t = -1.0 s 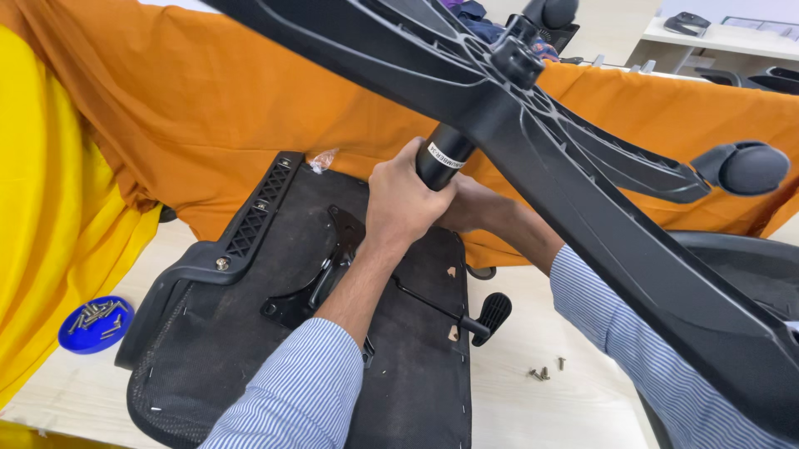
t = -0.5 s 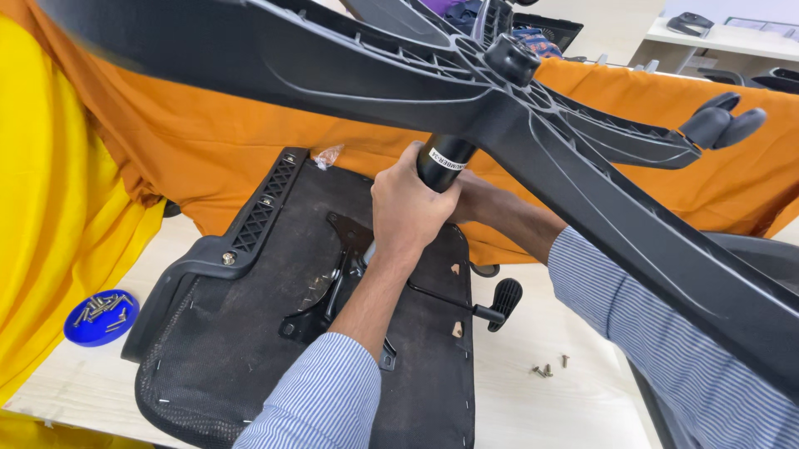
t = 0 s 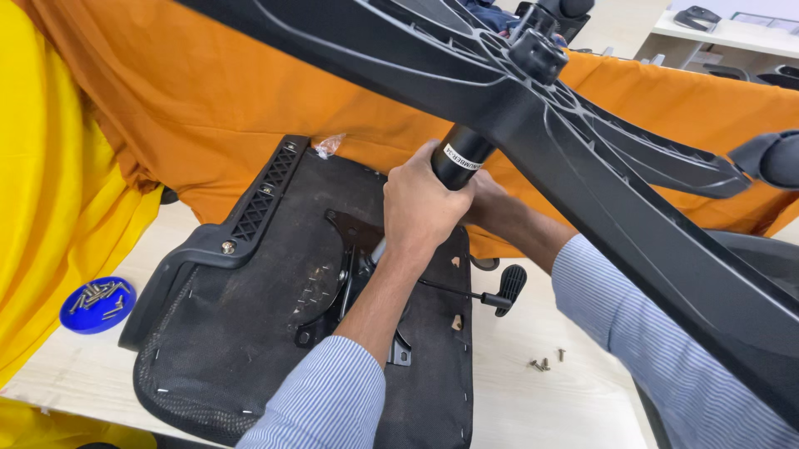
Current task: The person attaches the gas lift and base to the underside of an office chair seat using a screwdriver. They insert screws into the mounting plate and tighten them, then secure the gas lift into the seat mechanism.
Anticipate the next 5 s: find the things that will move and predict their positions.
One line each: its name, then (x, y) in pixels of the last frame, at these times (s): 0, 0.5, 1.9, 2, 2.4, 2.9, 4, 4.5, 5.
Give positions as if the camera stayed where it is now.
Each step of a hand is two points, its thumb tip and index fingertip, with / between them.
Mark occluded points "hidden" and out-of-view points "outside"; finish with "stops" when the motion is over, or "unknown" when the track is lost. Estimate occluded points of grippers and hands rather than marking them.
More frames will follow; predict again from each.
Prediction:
black five-star chair base with gas lift and mounting plate: (499, 110) (493, 102) (487, 79) (489, 79) (482, 78) (485, 71) (480, 86) stops
red-handled screwdriver: hidden hidden (438, 221) (439, 221) (444, 224) (448, 227) (448, 214) (455, 218) (454, 226)
left hand: (469, 179)/(447, 155) (468, 170)/(446, 149) (457, 163)/(443, 142) (455, 165)/(443, 142) (452, 165)/(440, 147) (452, 156)/(436, 140) (460, 155)/(434, 137) (468, 150)/(436, 144) (465, 156)/(437, 144)
right hand: (436, 213)/(436, 196) (446, 203)/(439, 193) (430, 211)/(441, 206) (434, 199)/(446, 201) (450, 222)/(447, 210) (453, 224)/(463, 211) (448, 198)/(453, 189) (460, 214)/(459, 201) (454, 224)/(455, 209)

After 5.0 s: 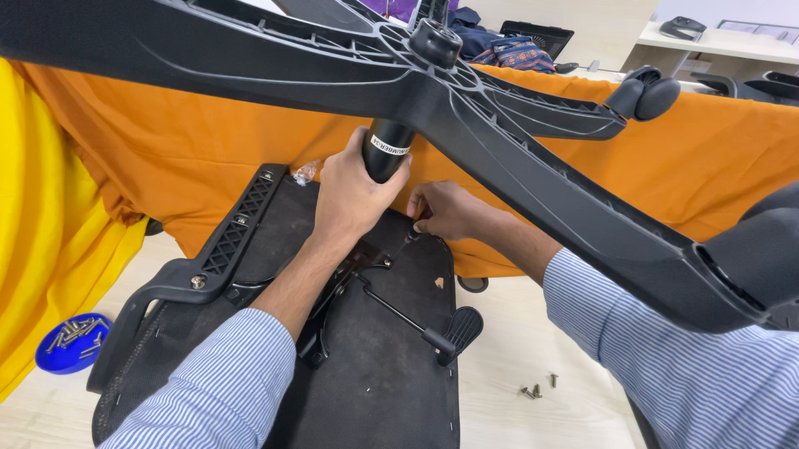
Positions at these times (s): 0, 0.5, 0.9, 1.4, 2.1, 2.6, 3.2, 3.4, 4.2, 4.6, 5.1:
black five-star chair base with gas lift and mounting plate: (412, 97) (411, 95) (412, 97) (418, 99) (414, 100) (415, 101) (415, 101) (420, 102) (423, 104) (435, 110) (438, 113)
left hand: (406, 161)/(381, 152) (405, 155)/(377, 150) (406, 157)/(379, 150) (410, 158)/(382, 149) (410, 159)/(387, 145) (411, 158)/(386, 149) (410, 166)/(386, 157) (413, 166)/(387, 160) (413, 167)/(388, 160) (417, 172)/(393, 160) (418, 173)/(395, 157)
right hand: (416, 229)/(416, 216) (419, 215)/(426, 204) (423, 228)/(422, 215) (413, 218)/(415, 199) (399, 203)/(409, 209) (427, 233)/(422, 217) (422, 224)/(428, 213) (420, 229)/(415, 215) (409, 229)/(407, 210) (404, 207)/(417, 217) (399, 225)/(392, 203)

